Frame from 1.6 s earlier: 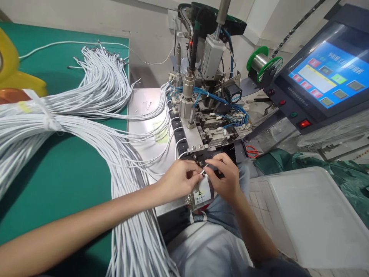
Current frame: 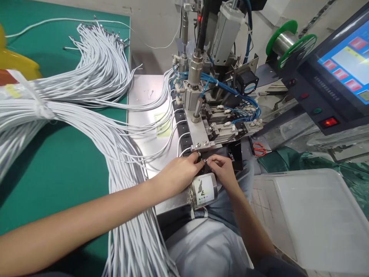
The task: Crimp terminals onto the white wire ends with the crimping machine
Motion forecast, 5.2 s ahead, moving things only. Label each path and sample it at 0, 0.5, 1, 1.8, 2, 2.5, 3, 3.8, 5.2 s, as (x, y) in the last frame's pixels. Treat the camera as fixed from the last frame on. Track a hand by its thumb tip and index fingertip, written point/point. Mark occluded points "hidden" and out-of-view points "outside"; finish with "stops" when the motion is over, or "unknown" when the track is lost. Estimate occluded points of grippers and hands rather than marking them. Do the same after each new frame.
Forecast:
white wire: (204, 161) (204, 161) (201, 163) (195, 164) (190, 158) (185, 151) stops
white wire: hidden hidden hidden hidden hidden (204, 206) (224, 193) (218, 182) (214, 179)
left hand: (190, 168)/(202, 163) (192, 168)/(199, 164) (187, 170)/(189, 172) (182, 170)/(182, 173) (178, 160)/(181, 160) (218, 207)/(217, 207) (218, 197)/(213, 206) (219, 187)/(213, 198) (210, 182)/(207, 191)
right hand: (207, 161)/(207, 164) (206, 162)/(208, 164) (205, 157)/(208, 163) (217, 157)/(217, 165) (201, 194)/(198, 198) (196, 216)/(190, 223) (233, 193)/(239, 192) (220, 181)/(214, 178) (216, 180)/(209, 184)

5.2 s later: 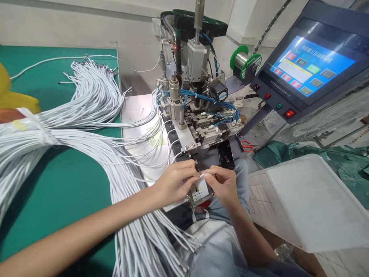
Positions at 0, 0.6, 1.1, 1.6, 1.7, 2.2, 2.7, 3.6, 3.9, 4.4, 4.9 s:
white wire: (202, 175) (201, 172) (200, 171) (198, 168) (198, 166) (196, 165) (195, 164) (195, 163) stops
left hand: (198, 177)/(198, 186) (193, 175)/(197, 180) (200, 175)/(200, 183) (198, 172)/(196, 179) (197, 171)/(197, 177) (197, 169)/(197, 176) (194, 169)/(194, 178) (186, 170)/(194, 168) (186, 171)/(195, 166) (184, 172)/(193, 166) (183, 172)/(193, 166)
right hand: (204, 175)/(199, 180) (205, 174)/(204, 183) (204, 171)/(200, 176) (207, 167)/(205, 169) (207, 164)/(206, 168) (205, 166)/(200, 160) (203, 165)/(200, 159) (200, 161)/(200, 165) (198, 162)/(198, 165) (197, 162)/(199, 165) (198, 159)/(198, 163)

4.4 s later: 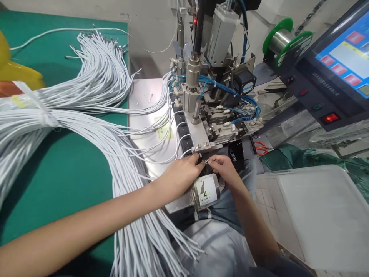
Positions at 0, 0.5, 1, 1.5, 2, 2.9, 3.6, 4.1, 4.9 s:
white wire: (205, 162) (205, 161) (205, 162) (197, 161) (191, 155) (187, 153) stops
white wire: hidden hidden hidden hidden (174, 232) (220, 185) (219, 184) (218, 180) (212, 172)
left hand: (192, 171)/(202, 165) (191, 170)/(203, 164) (193, 170)/(202, 164) (182, 169)/(184, 172) (196, 170)/(190, 174) (216, 181)/(217, 183) (214, 184)/(216, 188) (209, 178)/(211, 180) (199, 169)/(204, 172)
right hand: (207, 162)/(209, 165) (209, 159)/(209, 163) (208, 160)/(210, 166) (224, 165)/(222, 174) (181, 224)/(178, 235) (218, 178)/(216, 182) (219, 176)/(212, 178) (219, 173)/(223, 187) (214, 169)/(222, 183)

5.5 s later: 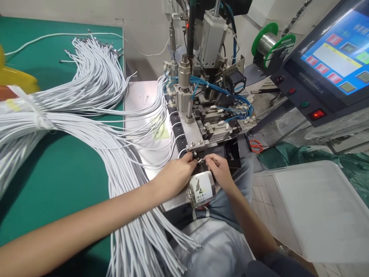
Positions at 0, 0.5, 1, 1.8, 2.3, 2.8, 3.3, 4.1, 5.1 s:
white wire: (201, 161) (202, 160) (196, 162) (191, 152) (180, 153) stops
white wire: hidden hidden hidden (177, 219) (218, 191) (215, 184) (213, 182) (209, 174) (207, 167)
left hand: (188, 168)/(192, 168) (185, 170)/(198, 162) (178, 170)/(180, 175) (184, 166)/(184, 171) (217, 198)/(221, 193) (214, 188)/(217, 190) (207, 184)/(214, 190) (204, 177)/(204, 182) (203, 171)/(208, 173)
right hand: (207, 158)/(203, 161) (204, 158)/(205, 163) (202, 157)/(205, 164) (179, 221)/(174, 227) (221, 192)/(223, 192) (218, 182)/(212, 181) (216, 180)/(212, 183) (213, 172)/(214, 183) (215, 163)/(213, 167)

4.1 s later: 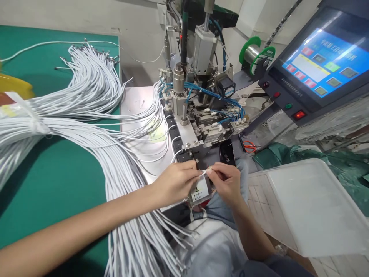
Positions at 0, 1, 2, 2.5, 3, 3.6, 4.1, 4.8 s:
white wire: (204, 172) (201, 165) (198, 159) (197, 158) (196, 158) (196, 159) (194, 160) (179, 151)
left hand: (199, 176)/(200, 180) (198, 170)/(203, 172) (186, 168)/(195, 163) (182, 170)/(193, 164) (183, 170)/(194, 163) (182, 171)/(194, 163) (183, 170)/(194, 162) (172, 164)/(175, 160)
right hand: (208, 170)/(208, 181) (209, 162)/(208, 166) (201, 160)/(200, 163) (199, 160)/(200, 164) (199, 158)/(199, 161) (200, 157)/(198, 161) (197, 157)/(202, 165) (199, 190)/(197, 198)

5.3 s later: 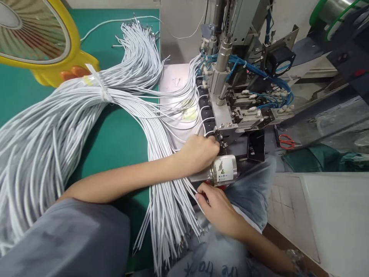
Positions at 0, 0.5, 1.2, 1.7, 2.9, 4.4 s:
white wire: (196, 192) (226, 187) (242, 165) (236, 157) (233, 153) (232, 148)
left hand: (212, 147)/(209, 150) (241, 186)/(242, 173) (242, 173)/(242, 175) (236, 161)/(238, 167) (229, 156)/(232, 158) (234, 155)/(230, 156)
right hand: (199, 194)/(199, 200) (222, 190)/(224, 198) (249, 160)/(244, 165) (241, 156)/(236, 153) (235, 153)/(236, 166) (240, 147)/(237, 148)

